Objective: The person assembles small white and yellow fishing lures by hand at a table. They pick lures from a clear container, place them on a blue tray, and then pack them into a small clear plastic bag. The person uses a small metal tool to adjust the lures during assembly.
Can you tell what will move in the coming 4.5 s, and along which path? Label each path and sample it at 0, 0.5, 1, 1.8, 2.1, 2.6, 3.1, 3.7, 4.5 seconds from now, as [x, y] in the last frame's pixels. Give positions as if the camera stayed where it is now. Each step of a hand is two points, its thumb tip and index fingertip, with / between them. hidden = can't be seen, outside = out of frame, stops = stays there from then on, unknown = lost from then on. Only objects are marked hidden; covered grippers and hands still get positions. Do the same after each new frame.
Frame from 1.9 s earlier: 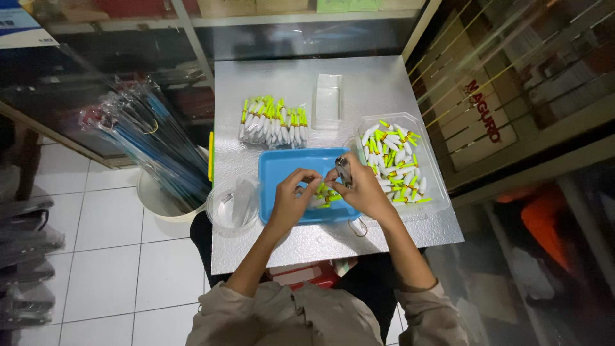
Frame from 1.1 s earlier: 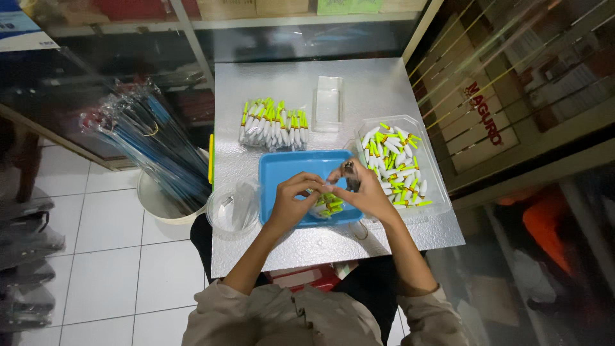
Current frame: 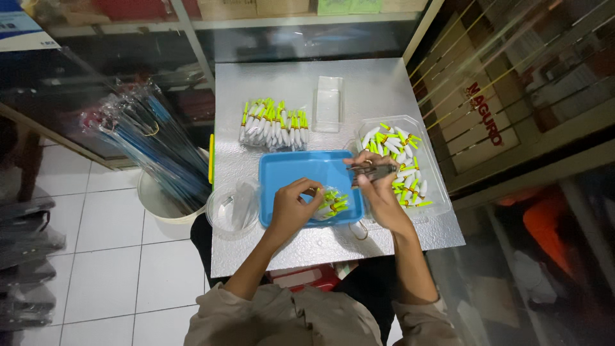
small clear bag of lures: [332, 204] [334, 207] [334, 207] [332, 210] [331, 210] [325, 203] [325, 195] [318, 199] [275, 109]
small metal stapler: [371, 171] [349, 180] [349, 178] [346, 181] [348, 181] [358, 178] [373, 235] [372, 234] hidden
left hand: [320, 190]/[322, 192] [329, 195]/[327, 194] [328, 197]/[326, 193] [327, 198]/[326, 194] [327, 199]/[327, 196] [331, 219]/[331, 190] [337, 206]/[321, 188] [327, 206]/[321, 193] [276, 117]/[277, 96]
right hand: [360, 172]/[370, 166] [335, 191]/[348, 176] [334, 187]/[349, 177] [333, 188]/[346, 182] [332, 188]/[345, 182] [344, 183]/[359, 175] [377, 243]/[379, 235] [368, 238]/[368, 230] [282, 114]/[294, 95]

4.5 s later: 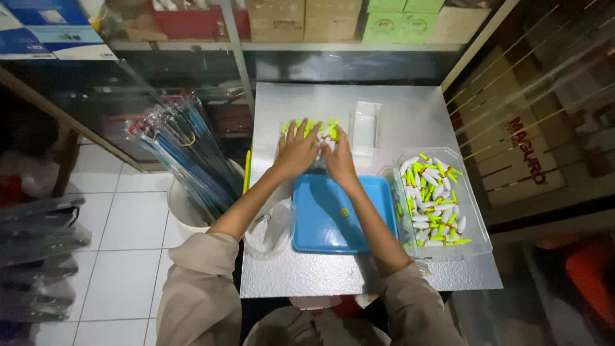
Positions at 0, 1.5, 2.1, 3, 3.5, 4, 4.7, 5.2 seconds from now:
small clear bag of lures: [317, 136] [325, 146] stops
small bunch of white and yellow lures: hidden hidden [441, 199] [451, 208] [456, 207] [451, 213] hidden hidden
left hand: [318, 145]/[320, 124] [449, 222]/[456, 173] [436, 223]/[448, 187] [448, 218]/[456, 203] [459, 216]/[458, 205] [459, 222]/[471, 208] [458, 219]/[479, 198] [400, 215]/[444, 196]
right hand: [323, 141]/[336, 123] [461, 249]/[455, 238] [459, 246]/[451, 237] [461, 248]/[456, 240] [490, 244]/[491, 239] [472, 212]/[480, 203] [512, 220]/[510, 201] [483, 239]/[483, 224]

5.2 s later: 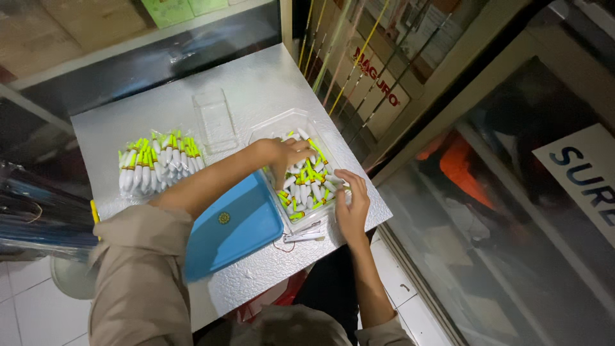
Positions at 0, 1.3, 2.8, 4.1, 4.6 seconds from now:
handful of white and yellow lures: hidden [293, 166] [293, 145] [176, 271] [170, 271]
left hand: [278, 194]/[315, 155] [291, 174]/[294, 164] [303, 161]/[297, 145] [188, 256]/[191, 249] [197, 255]/[198, 252]
right hand: [341, 188]/[334, 175] [338, 189]/[329, 180] [324, 155]/[336, 143] [224, 215]/[222, 200] [197, 249]/[190, 245]

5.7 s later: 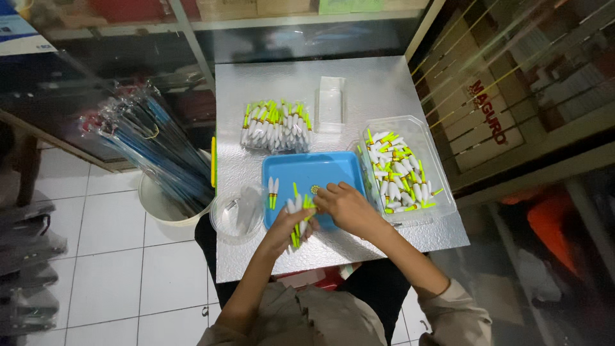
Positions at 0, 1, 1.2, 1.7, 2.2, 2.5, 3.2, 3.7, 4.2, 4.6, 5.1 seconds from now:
handful of white and yellow lures: [299, 217] [287, 208] [288, 207] [283, 212] [291, 218] [298, 228] [299, 236] [285, 234] [290, 230] [288, 229] [299, 228]
white and yellow lure: hidden hidden hidden hidden hidden hidden [317, 209] [312, 200] [311, 196] [308, 199] [293, 195]
left hand: [315, 210]/[315, 214] [299, 198]/[302, 190] [298, 196]/[298, 189] [295, 199]/[299, 190] [305, 216]/[312, 206] [311, 227]/[321, 223] [318, 226]/[324, 224] [298, 214]/[308, 214] [291, 204]/[303, 207] [286, 202]/[302, 210] [305, 199]/[307, 219]
right hand: [320, 205]/[320, 206] [312, 201]/[314, 193] [292, 216]/[301, 199] [317, 199]/[325, 192] [317, 195]/[318, 180] [302, 205]/[298, 191] [317, 190]/[320, 196] [320, 187]/[324, 189] [322, 188]/[317, 180] [328, 200]/[311, 186] [300, 214]/[300, 201]

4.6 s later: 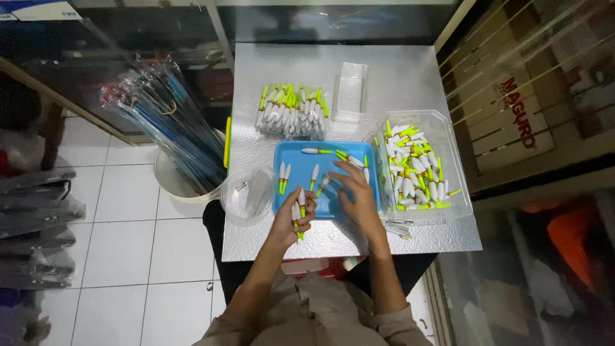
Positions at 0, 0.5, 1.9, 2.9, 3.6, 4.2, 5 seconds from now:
handful of white and yellow lures: [299, 214] [310, 214] [335, 181] hidden hidden hidden hidden
white and yellow lure: [322, 185] [307, 180] [307, 180] hidden hidden hidden hidden
left hand: [299, 187]/[314, 197] [318, 185]/[319, 206] [340, 192]/[346, 166] [422, 181]/[438, 177] [426, 172]/[432, 161] [416, 183]/[440, 140] [404, 172]/[424, 178]
right hand: [342, 188]/[326, 173] [312, 200]/[314, 187] [366, 203]/[358, 189] [485, 260]/[477, 250] [486, 256]/[477, 247] [487, 257]/[479, 247] [495, 260]/[488, 249]

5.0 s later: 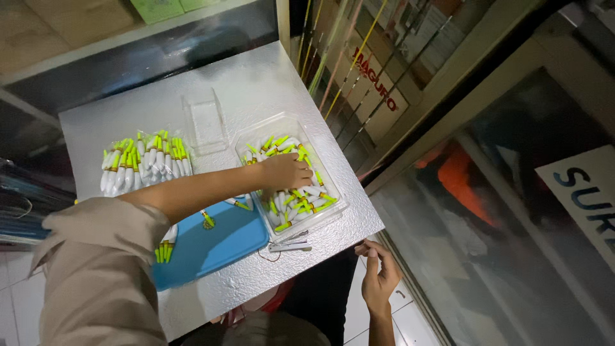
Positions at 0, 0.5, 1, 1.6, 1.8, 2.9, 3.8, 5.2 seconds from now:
handful of white and yellow lures: hidden hidden hidden [291, 176] [291, 168] [227, 166] [176, 289] [138, 272]
left hand: [287, 183]/[307, 182] [274, 198]/[299, 188] [279, 193]/[293, 188] [276, 184]/[292, 178] [278, 176]/[298, 166] [242, 175]/[233, 174] [191, 278]/[183, 265] [160, 267]/[150, 264]
right hand: [372, 251]/[366, 241] [372, 250]/[366, 240] [363, 247]/[357, 238] [361, 243]/[354, 235] [361, 244]/[354, 235] [317, 237]/[309, 227] [159, 266]/[160, 265] [204, 296]/[205, 289]

